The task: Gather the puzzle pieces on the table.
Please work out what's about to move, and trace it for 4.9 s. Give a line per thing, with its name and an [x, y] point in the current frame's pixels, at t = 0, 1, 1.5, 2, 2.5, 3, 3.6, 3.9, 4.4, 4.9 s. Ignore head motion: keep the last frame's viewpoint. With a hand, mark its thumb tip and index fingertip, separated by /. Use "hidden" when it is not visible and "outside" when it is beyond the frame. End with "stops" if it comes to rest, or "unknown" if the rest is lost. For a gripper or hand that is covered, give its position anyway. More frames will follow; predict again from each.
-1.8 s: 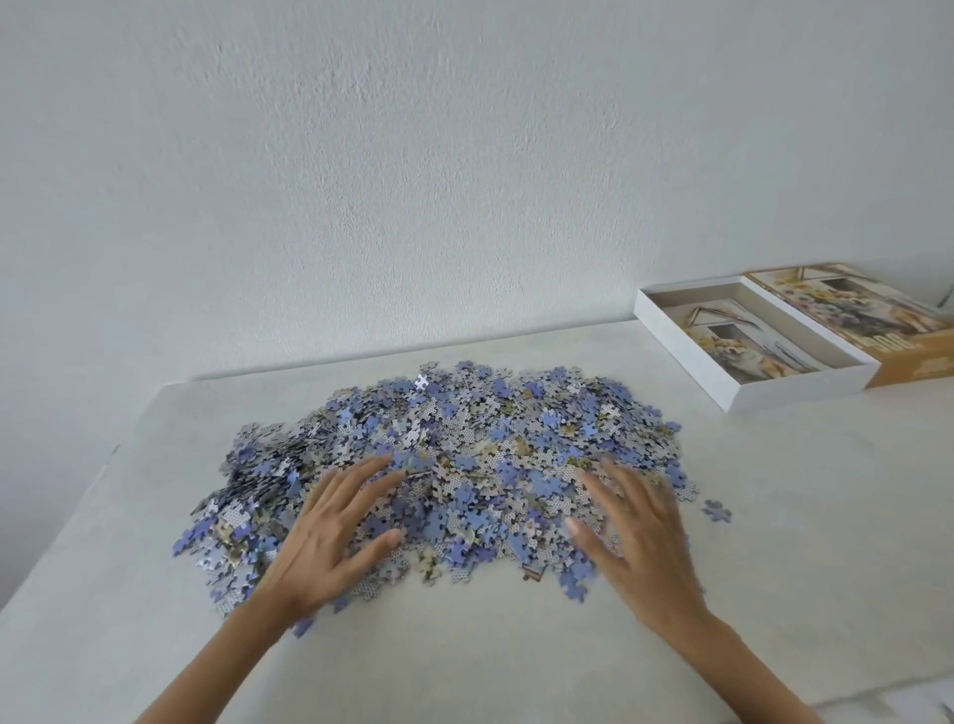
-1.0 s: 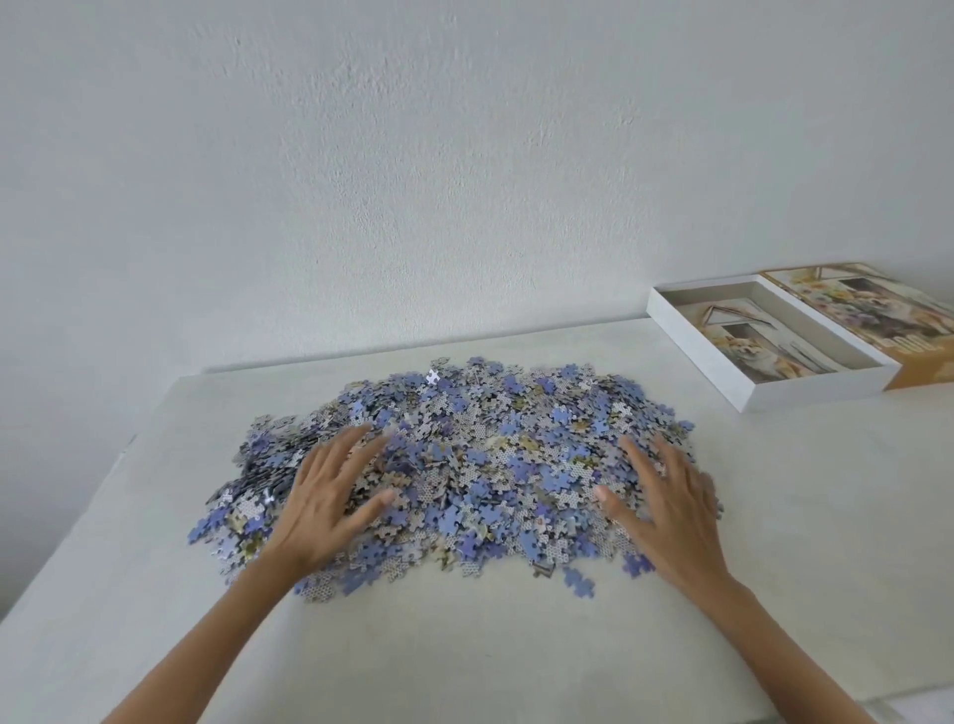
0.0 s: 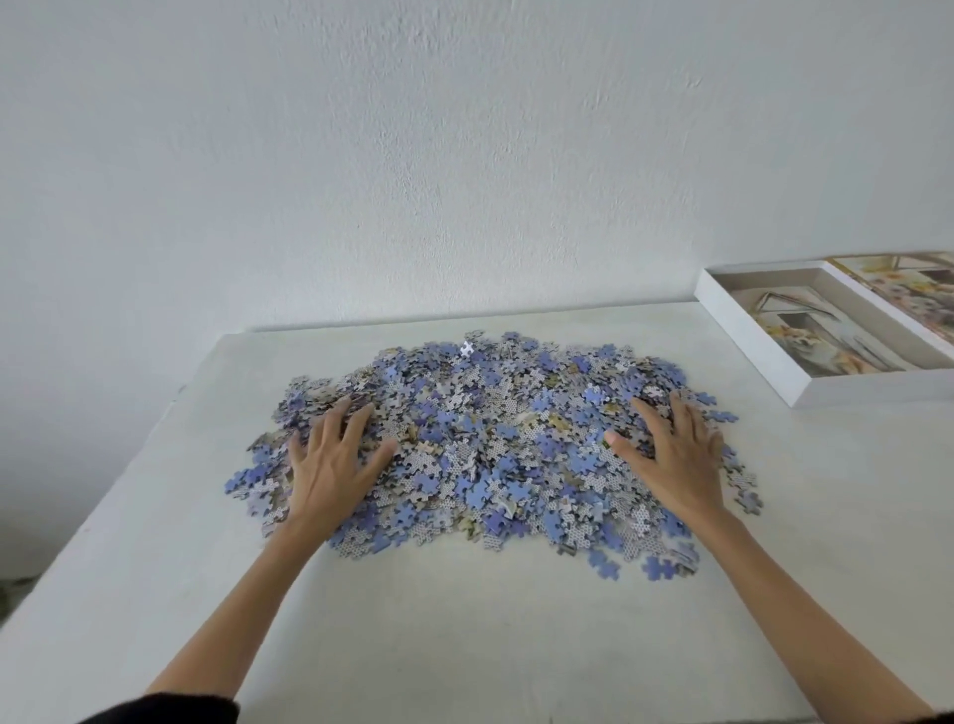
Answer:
left hand: [395, 437]/[366, 402] [301, 393]/[294, 390] [333, 363]/[336, 364] [340, 338]/[351, 344] [366, 315]/[384, 325] [417, 335]/[428, 342] [384, 351]/[395, 346] [315, 423]/[328, 409] [339, 434]/[334, 408] [392, 510]/[378, 426]
right hand: [614, 437]/[636, 392] [644, 360]/[641, 354] [621, 354]/[608, 355] [580, 325]/[571, 324] [526, 316]/[516, 311] [463, 357]/[460, 347] [535, 348]/[533, 327] [645, 386]/[649, 370] [623, 413]/[646, 385] [648, 486]/[650, 425]

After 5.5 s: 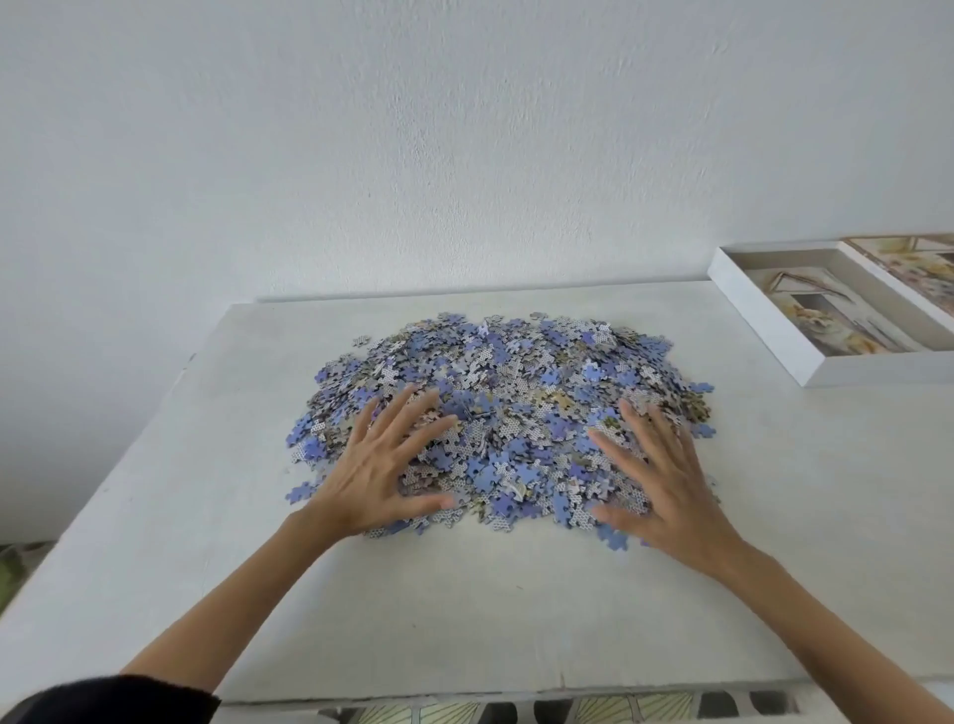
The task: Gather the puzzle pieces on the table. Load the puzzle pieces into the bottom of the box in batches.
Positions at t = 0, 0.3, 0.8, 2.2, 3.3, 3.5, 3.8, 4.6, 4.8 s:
handful of puzzle pieces: hidden hidden hidden [447, 363] [555, 312] [653, 299] [799, 285] [841, 305] [828, 337]
handful of puzzle pieces: hidden hidden hidden [523, 358] [657, 280] [739, 251] [825, 226] [818, 255] [818, 277]
left hand: [457, 494]/[457, 411] [484, 505]/[484, 412] [488, 479]/[484, 404] [467, 371]/[456, 351] [584, 319]/[581, 306] [678, 306]/[677, 293] [816, 296]/[818, 283] [872, 306]/[857, 308] [879, 301]/[864, 305]
right hand: [592, 503]/[591, 422] [561, 526]/[564, 430] [561, 509]/[548, 421] [506, 363]/[508, 342] [635, 289]/[636, 281] [715, 259]/[716, 255] [804, 234]/[801, 229] [799, 265]/[797, 257] [805, 253]/[802, 260]

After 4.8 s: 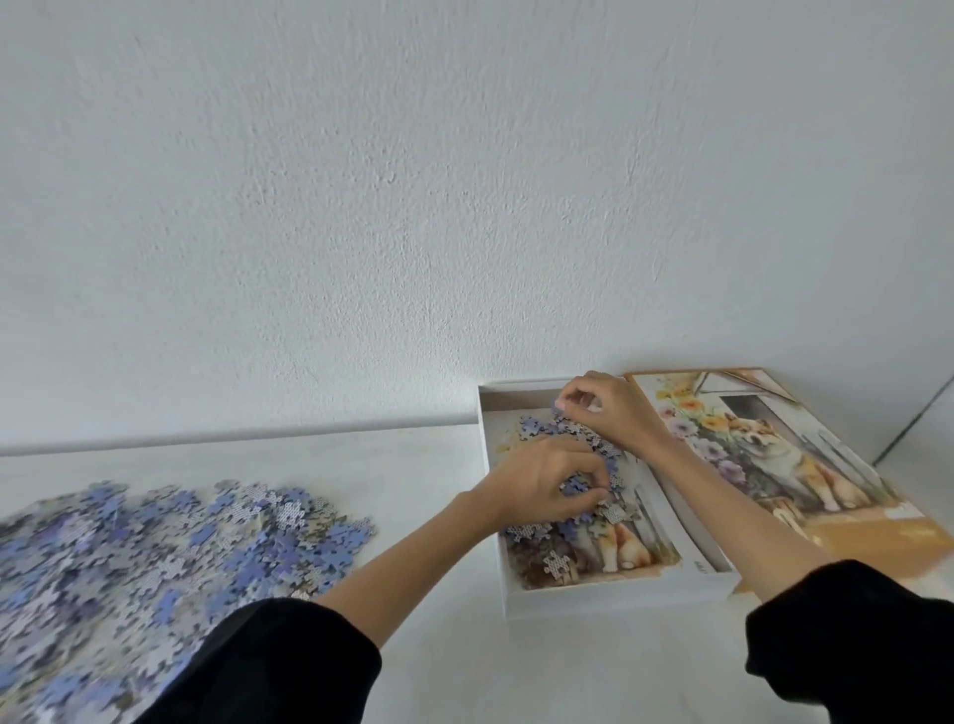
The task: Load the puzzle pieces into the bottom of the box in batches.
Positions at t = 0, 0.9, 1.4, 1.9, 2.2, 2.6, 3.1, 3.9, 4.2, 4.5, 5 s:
pile of puzzle pieces: [134, 600] [134, 600] [134, 600] [132, 665] [131, 665] [124, 641] stops
handful of puzzle pieces: hidden hidden hidden outside outside outside [212, 560] [589, 506] [587, 543] hidden hidden
handful of puzzle pieces: hidden hidden hidden [138, 666] [140, 648] [189, 566] [389, 453] [584, 416] [571, 435] hidden hidden
left hand: [610, 487]/[600, 488] [156, 565]/[186, 548] outside/[14, 580] outside/[27, 658] [2, 707]/[2, 671] outside/[5, 619] [263, 577]/[262, 545] [623, 530]/[613, 498] [612, 503]/[601, 496] [570, 503]/[573, 495] [203, 532]/[231, 519]
right hand: [556, 403]/[559, 409] [270, 491]/[263, 487] outside/[145, 577] [84, 711]/[122, 634] [92, 691]/[121, 643] [139, 593]/[157, 551] [358, 467]/[356, 446] [563, 424]/[557, 415] [553, 412]/[547, 413] [543, 401]/[536, 400] [298, 470]/[285, 467]

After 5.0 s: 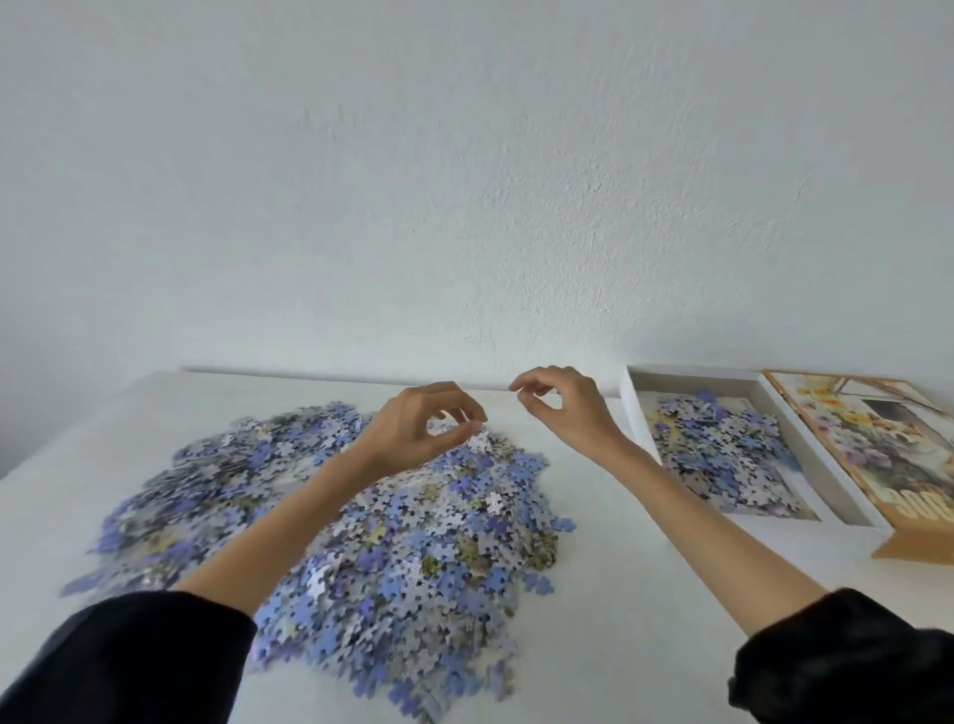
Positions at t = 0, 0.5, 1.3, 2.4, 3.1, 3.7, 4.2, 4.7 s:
pile of puzzle pieces: [346, 537] [346, 537] [355, 538] [353, 519] stops
handful of puzzle pieces: hidden hidden hidden [270, 466] [505, 432] [735, 463] [739, 495] hidden
handful of puzzle pieces: hidden hidden hidden [393, 453] [594, 386] [734, 405] [716, 418] hidden
left hand: [483, 418]/[485, 419] [275, 531]/[318, 459] [235, 592]/[299, 478] [288, 487]/[308, 455] [523, 451]/[531, 423] [770, 485]/[761, 467] [782, 474]/[772, 475] [703, 405]/[695, 417]
right hand: [519, 397]/[510, 393] [318, 543]/[335, 457] [275, 592]/[316, 486] [364, 472]/[375, 431] [575, 398]/[574, 378] [714, 417]/[711, 391] [721, 403]/[711, 399] [701, 392]/[688, 387]

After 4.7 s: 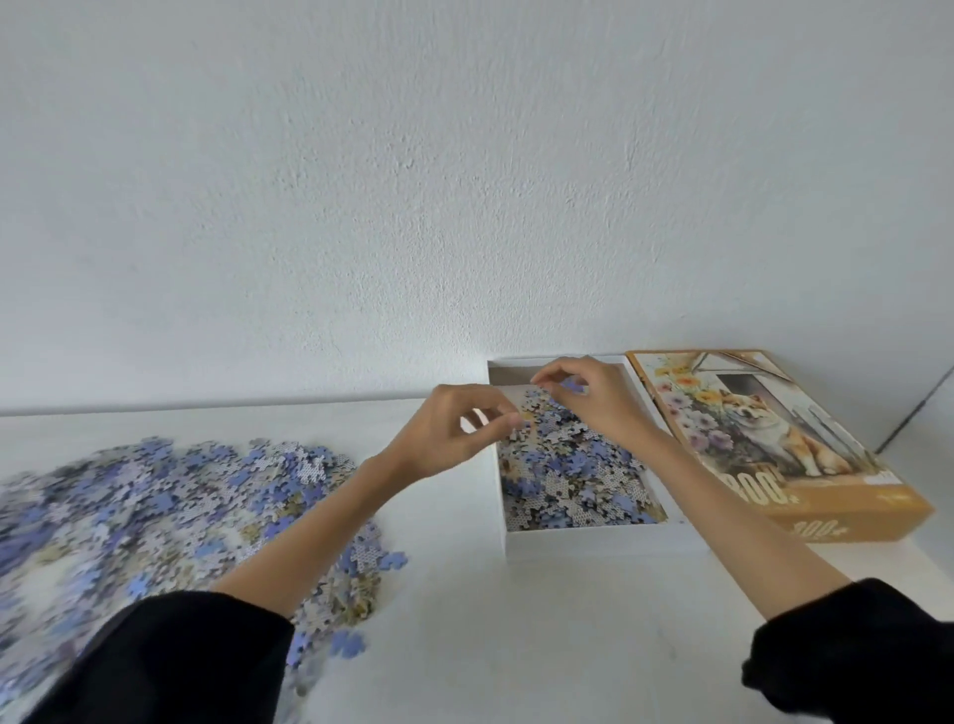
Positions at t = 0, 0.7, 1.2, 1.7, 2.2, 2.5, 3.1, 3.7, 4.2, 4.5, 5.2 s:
pile of puzzle pieces: [157, 560] [157, 560] [157, 560] [169, 608] [165, 615] [156, 622] [154, 622] [171, 618] [161, 584] stops
handful of puzzle pieces: hidden hidden hidden hidden hidden hidden hidden [28, 558] [23, 531] [57, 530] [402, 463]
handful of puzzle pieces: hidden hidden hidden hidden hidden hidden hidden [152, 539] [155, 492] [184, 462] [489, 402]
left hand: [521, 412]/[522, 423] [119, 502]/[149, 501] outside/[79, 551] outside/[20, 492] outside/[66, 445] outside/[101, 488] outside/[87, 510] [34, 579]/[66, 540] [42, 550]/[56, 520] [85, 546]/[94, 516] [434, 481]/[435, 454]
right hand: [545, 388]/[532, 384] [237, 452]/[213, 451] [79, 584]/[159, 503] [150, 507]/[256, 445] [105, 496]/[176, 441] [65, 533]/[144, 488] [56, 633]/[115, 505] [135, 565]/[123, 529] [135, 510]/[123, 482] [170, 482]/[156, 456] [462, 420]/[458, 391]

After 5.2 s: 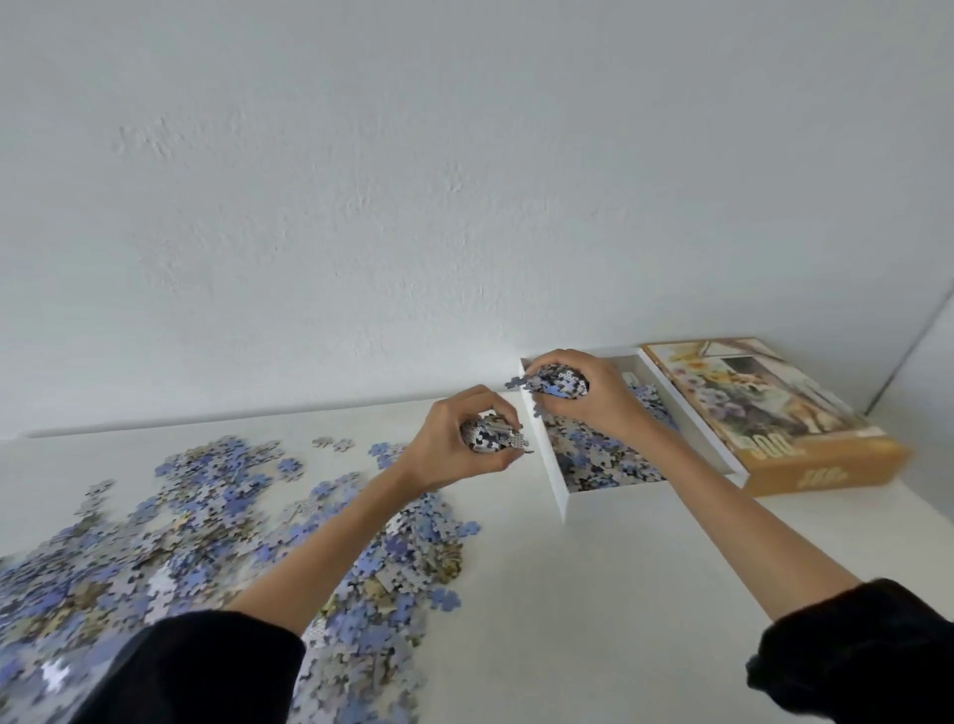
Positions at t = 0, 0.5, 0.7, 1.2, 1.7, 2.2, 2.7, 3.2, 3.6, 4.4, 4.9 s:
pile of puzzle pieces: [216, 582] [216, 582] [216, 582] [216, 582] [216, 582] [216, 582] [243, 608] [200, 630] [195, 628] [201, 626] [193, 630]
handful of puzzle pieces: [492, 434] [628, 424] [631, 439] [624, 459] hidden hidden hidden hidden hidden hidden hidden
handful of puzzle pieces: [555, 382] [635, 369] [617, 383] [613, 395] hidden hidden hidden hidden hidden hidden hidden
left hand: [521, 446]/[518, 426] [661, 439]/[650, 419] [657, 449]/[647, 424] [638, 446]/[641, 435] [567, 409]/[579, 402] [343, 467]/[359, 456] [61, 578]/[110, 536] [103, 665]/[181, 523] [153, 667]/[195, 498] [213, 587]/[232, 537] [205, 607]/[231, 535]
right hand: [531, 400]/[527, 376] [611, 383]/[607, 366] [599, 395]/[592, 378] [606, 379]/[599, 370] [563, 375]/[553, 362] [386, 444]/[371, 428] [321, 525]/[365, 482] [257, 627]/[312, 505] [240, 646]/[295, 504] [276, 557]/[285, 508] [272, 551]/[284, 502]

